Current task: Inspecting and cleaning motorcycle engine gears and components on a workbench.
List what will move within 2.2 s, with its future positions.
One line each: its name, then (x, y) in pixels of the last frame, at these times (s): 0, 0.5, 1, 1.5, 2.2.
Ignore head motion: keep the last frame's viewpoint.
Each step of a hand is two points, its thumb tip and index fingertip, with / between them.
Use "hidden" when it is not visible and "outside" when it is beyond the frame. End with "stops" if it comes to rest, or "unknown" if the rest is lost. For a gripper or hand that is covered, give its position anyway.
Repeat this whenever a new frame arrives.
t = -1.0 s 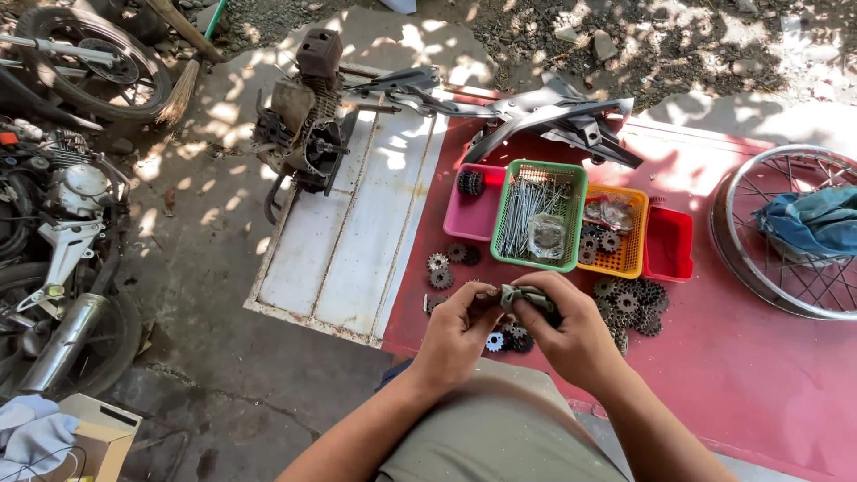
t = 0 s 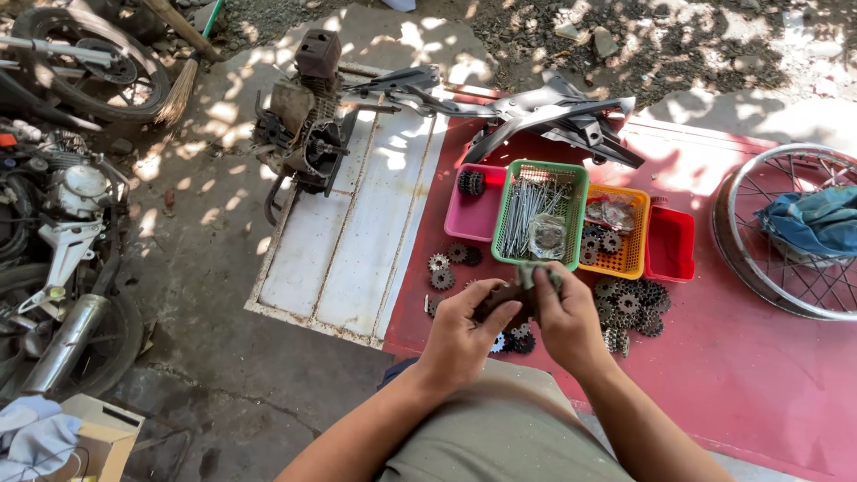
grey-green cleaning rag: (536, 281) (521, 293) (541, 271) (515, 291) (521, 297)
left hand: (519, 308)/(518, 295) (501, 313)/(504, 296) (507, 298)/(504, 293) (502, 295)/(490, 314) (500, 298)/(504, 296)
right hand: (539, 272)/(519, 281) (511, 303)/(505, 291) (525, 264)/(518, 261) (502, 293)/(496, 286) (505, 297)/(502, 286)

